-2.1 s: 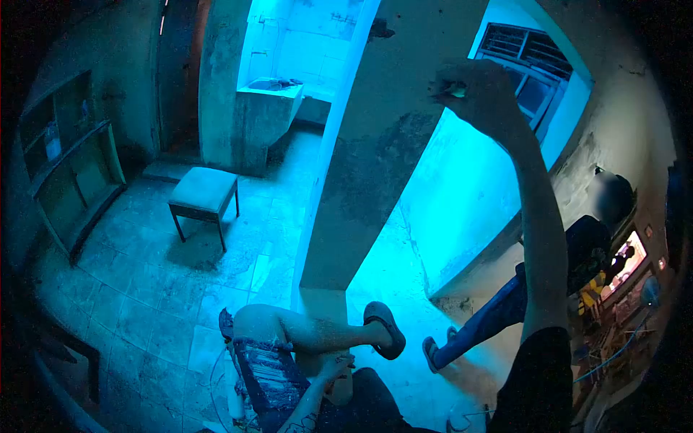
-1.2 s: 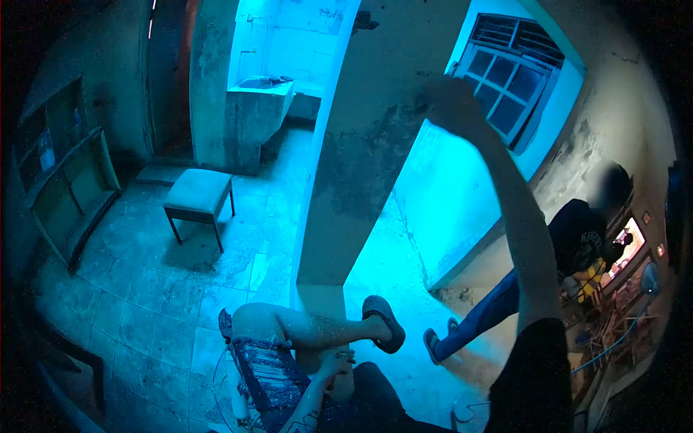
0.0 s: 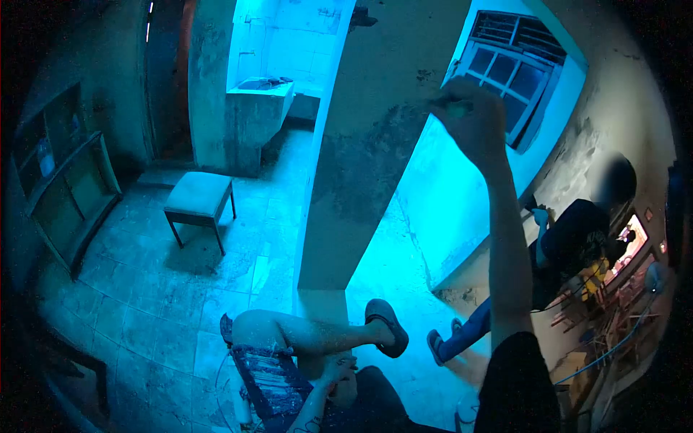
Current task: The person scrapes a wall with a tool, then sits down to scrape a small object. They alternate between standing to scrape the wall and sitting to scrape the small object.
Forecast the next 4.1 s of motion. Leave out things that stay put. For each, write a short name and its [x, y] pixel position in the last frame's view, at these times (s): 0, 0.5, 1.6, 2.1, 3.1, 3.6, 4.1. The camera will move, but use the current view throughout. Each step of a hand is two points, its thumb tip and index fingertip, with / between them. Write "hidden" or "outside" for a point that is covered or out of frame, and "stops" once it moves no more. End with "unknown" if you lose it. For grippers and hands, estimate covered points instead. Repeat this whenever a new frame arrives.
narrow metal scraper: [447, 105] [432, 100] [373, 352] [372, 364] [363, 375] [353, 376] [359, 375]
left hand: [355, 358]/[356, 357] [355, 358]/[355, 358] [357, 362]/[359, 360] [352, 366]/[348, 364] [339, 353]/[340, 351] stops
right hand: [429, 107]/[433, 96] [418, 112]/[428, 97] [366, 344]/[369, 339] [377, 365]/[377, 363] [372, 377]/[368, 374] [361, 385]/[361, 384] [364, 384]/[364, 383]

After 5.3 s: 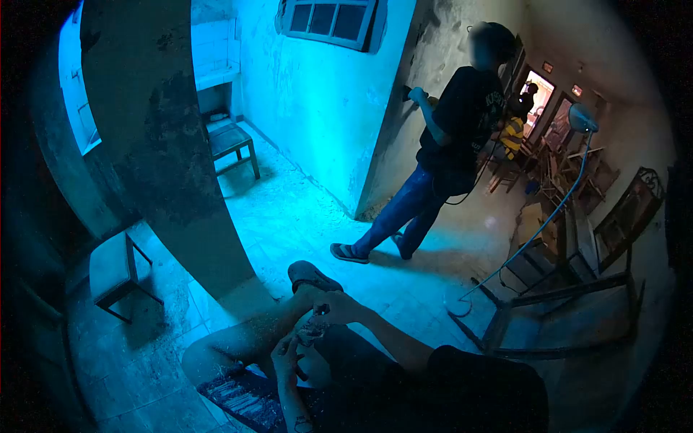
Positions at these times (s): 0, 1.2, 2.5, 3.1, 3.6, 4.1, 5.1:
narrow metal scraper: [316, 316] [314, 330] [234, 184] [165, 85] [166, 72] [187, 51] [161, 77]
wide scraper with mottled handle: [306, 337] [302, 330] [294, 367] stops
left hand: [294, 338]/[294, 337] [288, 338]/[289, 336] [276, 336]/[277, 330] [285, 336]/[287, 329] stops
right hand: [315, 323]/[313, 314] [318, 336]/[309, 321] [251, 183]/[260, 183] [168, 76]/[177, 62] [159, 79]/[178, 62] [158, 72]/[170, 60] [155, 86]/[166, 69]

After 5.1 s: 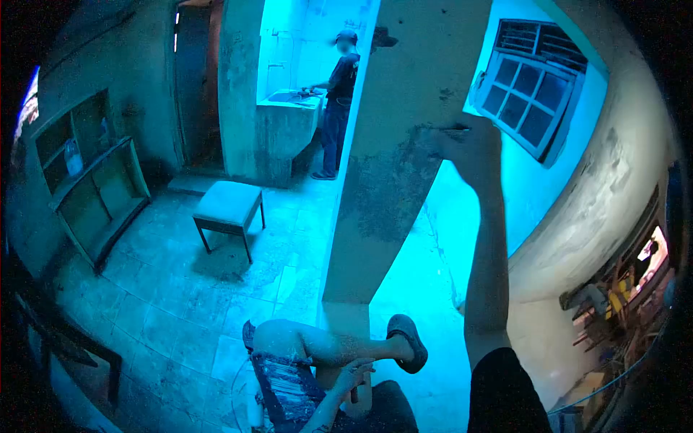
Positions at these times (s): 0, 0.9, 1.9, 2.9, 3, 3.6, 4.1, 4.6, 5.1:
narrow metal scraper: [448, 130] [462, 135] [423, 134] [401, 150] [427, 136] [440, 138] [427, 144] [401, 153] [417, 150]
right hand: [443, 133]/[453, 126] [438, 135]/[447, 129] [412, 145]/[420, 137] [403, 152]/[412, 140] [413, 145]/[421, 136] [413, 145]/[419, 135] [404, 148]/[412, 142] [395, 156]/[403, 149] [414, 150]/[423, 145]

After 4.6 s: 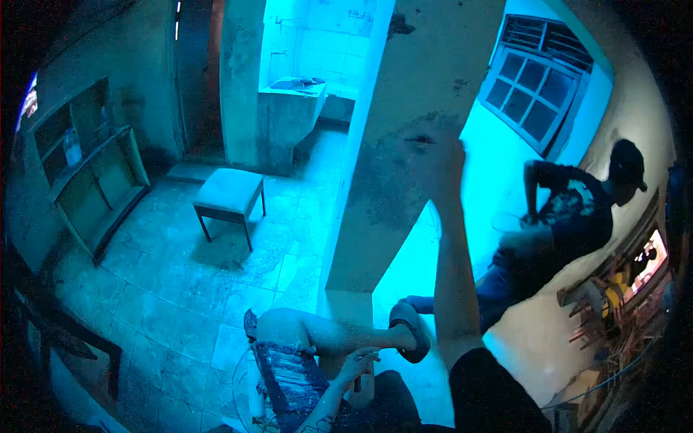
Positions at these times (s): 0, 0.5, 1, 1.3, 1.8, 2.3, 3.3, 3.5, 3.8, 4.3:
narrow metal scraper: [415, 141] [431, 138] [398, 142] [403, 141] [365, 157] [367, 151] [458, 136] [457, 137] [451, 138] [447, 137]
left hand: [374, 354]/[376, 350] [375, 355]/[376, 351] [374, 353]/[378, 351] [375, 355]/[377, 351] [374, 353]/[378, 350] [374, 355]/[377, 351] [372, 353]/[376, 349] [336, 326]/[334, 315] [276, 310]/[265, 293] [278, 332]/[261, 322]
right hand: [408, 144]/[417, 136] [428, 138]/[437, 133] [411, 143]/[418, 136] [410, 145]/[417, 137] [379, 156]/[386, 152] [382, 151]/[394, 142] [434, 134]/[441, 134] [439, 133]/[449, 132] [434, 131]/[444, 131] [431, 133]/[437, 133]

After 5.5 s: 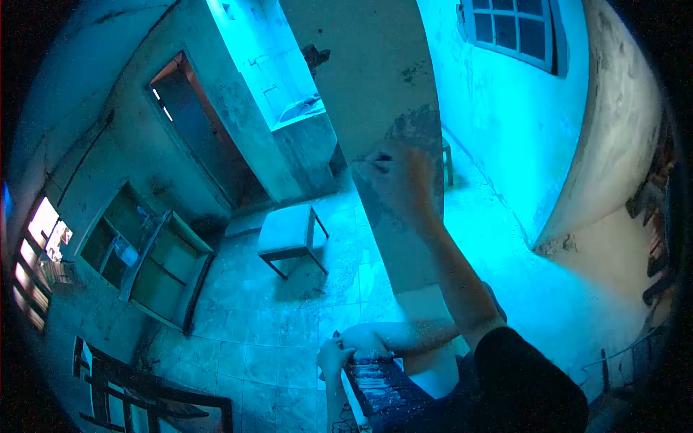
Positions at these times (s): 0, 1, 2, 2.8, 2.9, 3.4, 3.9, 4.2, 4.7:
narrow metal scraper: [371, 163] [348, 261] [392, 348] [343, 369] [336, 366] [330, 355] [326, 358] [330, 356] [332, 357]
wide scraper with mottled handle: hidden hidden [437, 337] [463, 113] [437, 121] [432, 115] [449, 110] [429, 118] [440, 116]
left hand: [356, 351]/[341, 343] [353, 351]/[339, 342] [406, 344]/[405, 339] [356, 357]/[356, 350] [350, 354]/[350, 347] [344, 342]/[346, 337] [342, 344]/[344, 338] [343, 343]/[345, 337] [350, 342]/[351, 336]
right hand: [378, 163]/[387, 161] [342, 267]/[351, 264] [432, 343]/[430, 335] [449, 110]/[448, 104] [435, 113]/[436, 107] [432, 109]/[432, 100] [427, 109]/[426, 100] [434, 109]/[434, 104] [423, 113]/[425, 105]

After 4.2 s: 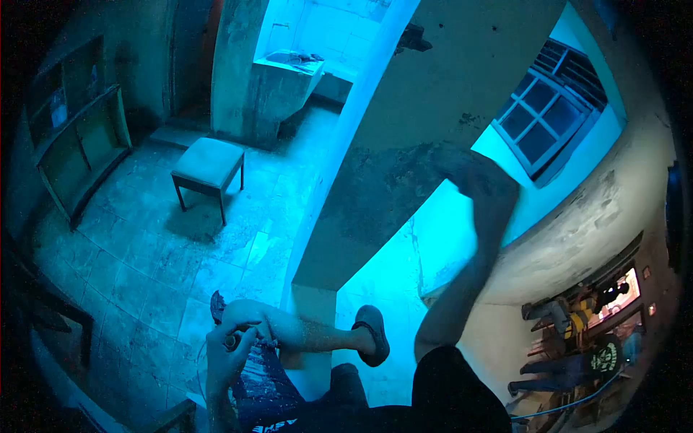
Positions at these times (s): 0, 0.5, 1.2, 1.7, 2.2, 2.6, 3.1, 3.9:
narrow metal scraper: [233, 340] [238, 344] [234, 350] [231, 350] [230, 351] [233, 349] [321, 352] hidden
wide scraper with mottled handle: [459, 167] [473, 174] [480, 175] [483, 173] [471, 165] [453, 162] [355, 345] [353, 375]
left hand: [251, 331]/[254, 324] [262, 334]/[263, 327] [255, 339]/[257, 332] [253, 337]/[255, 330] [254, 340]/[253, 333] [256, 339]/[255, 332] [336, 354]/[336, 347] [323, 361]/[324, 361]
right hand: [471, 164]/[471, 159] [463, 162]/[465, 155] [478, 166]/[479, 160] [477, 166]/[482, 157] [471, 160]/[473, 154] [456, 164]/[460, 155] [360, 344]/[360, 338] [355, 377]/[357, 379]

